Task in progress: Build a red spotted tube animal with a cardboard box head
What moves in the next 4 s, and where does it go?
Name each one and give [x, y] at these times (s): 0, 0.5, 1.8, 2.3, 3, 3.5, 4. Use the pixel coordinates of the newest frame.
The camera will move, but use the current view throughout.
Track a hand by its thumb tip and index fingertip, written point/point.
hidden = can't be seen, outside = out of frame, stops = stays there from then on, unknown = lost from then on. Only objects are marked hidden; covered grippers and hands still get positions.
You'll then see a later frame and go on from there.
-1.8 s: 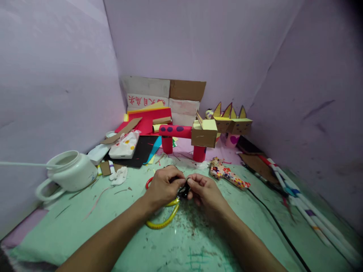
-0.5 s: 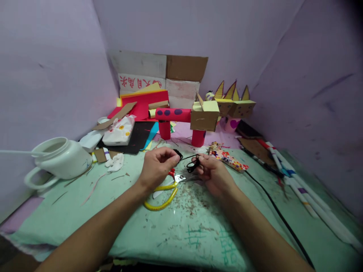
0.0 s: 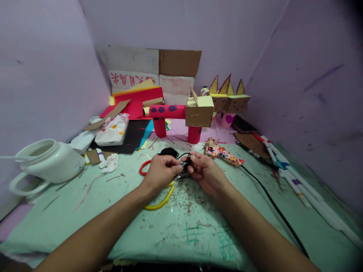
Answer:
small black yarn tassel: [185, 165] [186, 167] [183, 169] [183, 170] [180, 172] stops
left hand: [183, 168]/[182, 171] [183, 170]/[184, 172] [178, 158]/[178, 154] [180, 164]/[183, 160] [176, 164]/[179, 167] stops
right hand: [188, 157]/[187, 159] [187, 157]/[191, 158] [183, 157]/[186, 158] [183, 157]/[185, 159] [179, 161]/[182, 164] [178, 163]/[180, 165] [177, 165]/[180, 166]

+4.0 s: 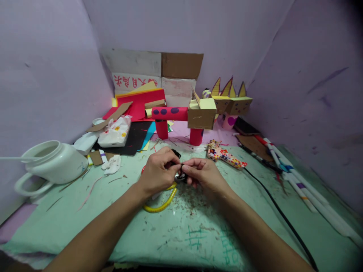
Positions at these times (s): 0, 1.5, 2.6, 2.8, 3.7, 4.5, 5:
small black yarn tassel: [182, 175] [190, 166] [186, 171] [185, 175] [184, 182] [190, 173] [194, 171]
left hand: [178, 164]/[180, 169] [182, 163]/[180, 166] [180, 163]/[178, 165] [183, 167]/[189, 158] [182, 168]/[186, 174] [167, 180]/[175, 171] [177, 166]/[186, 156]
right hand: [180, 167]/[183, 169] [193, 159]/[193, 158] [187, 160]/[188, 161] [183, 166]/[186, 169] [182, 173]/[183, 175] [187, 167]/[191, 169] [193, 161]/[197, 167]

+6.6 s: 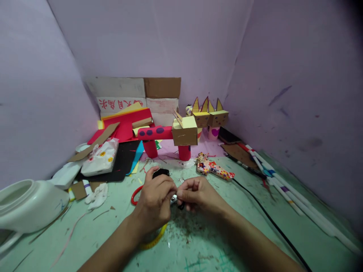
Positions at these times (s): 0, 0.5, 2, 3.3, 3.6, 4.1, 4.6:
small black yarn tassel: [181, 204] [178, 198] [181, 189] [178, 190] [178, 190] [178, 191] [179, 180]
left hand: [170, 188]/[177, 195] [170, 188]/[173, 194] [172, 185]/[178, 172] [173, 185]/[175, 195] [172, 189]/[174, 196] [173, 188]/[175, 196] [173, 177]/[177, 180]
right hand: [177, 196]/[178, 197] [179, 191]/[176, 194] [180, 183]/[181, 186] [176, 184]/[180, 189] [177, 187]/[177, 192] [176, 185]/[179, 190] [180, 180]/[181, 185]

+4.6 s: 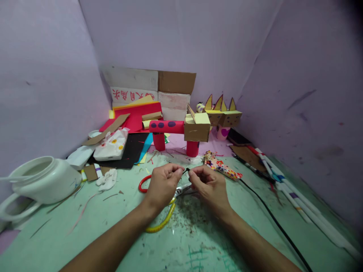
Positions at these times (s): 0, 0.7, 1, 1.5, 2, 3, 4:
small black yarn tassel: [188, 172] [186, 184] [185, 190] [187, 173] [190, 178] [185, 190] [189, 187]
left hand: [183, 169]/[185, 173] [186, 185]/[188, 190] [183, 178]/[183, 183] [183, 181]/[185, 189] [183, 173]/[185, 175] [189, 179]/[187, 181] [188, 177]/[189, 177]
right hand: [189, 172]/[190, 177] [187, 180]/[186, 183] [184, 186]/[185, 190] [188, 173]/[188, 177] [189, 171]/[191, 174] [187, 181]/[183, 182] [187, 179]/[187, 181]

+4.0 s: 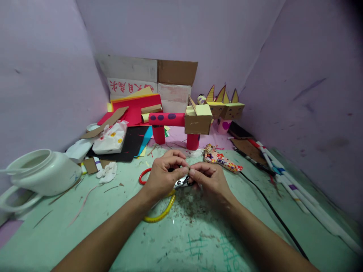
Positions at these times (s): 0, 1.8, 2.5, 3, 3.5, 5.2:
small black yarn tassel: [189, 179] [204, 167] [205, 167] [204, 167] [202, 166] hidden
scissors with red and yellow handles: [171, 190] [182, 212] [197, 193] [197, 192] [193, 189] [161, 200]
left hand: [188, 169]/[189, 170] [198, 222]/[195, 219] [223, 200]/[206, 191] [219, 200]/[207, 191] [213, 195]/[205, 189] [109, 94]/[109, 95]
right hand: [188, 171]/[187, 174] [205, 158]/[202, 161] stops

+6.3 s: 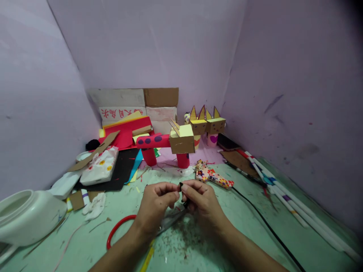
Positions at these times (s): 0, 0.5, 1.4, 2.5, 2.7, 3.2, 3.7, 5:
small black yarn tassel: [184, 196] [184, 198] [178, 204] [185, 198] [183, 204] [181, 209] [178, 193] [173, 196]
left hand: [180, 193]/[182, 196] [184, 193]/[183, 197] [172, 201]/[175, 204] [175, 190]/[178, 185] [177, 193]/[182, 193] [173, 193]/[176, 201] [176, 193]/[176, 199] [174, 188]/[177, 190]
right hand: [180, 185]/[179, 189] [181, 185]/[179, 188] [179, 200]/[174, 203] [181, 191]/[184, 196] [179, 199]/[182, 205] [176, 202]/[181, 209] [181, 194]/[180, 201] [178, 202]/[169, 187]

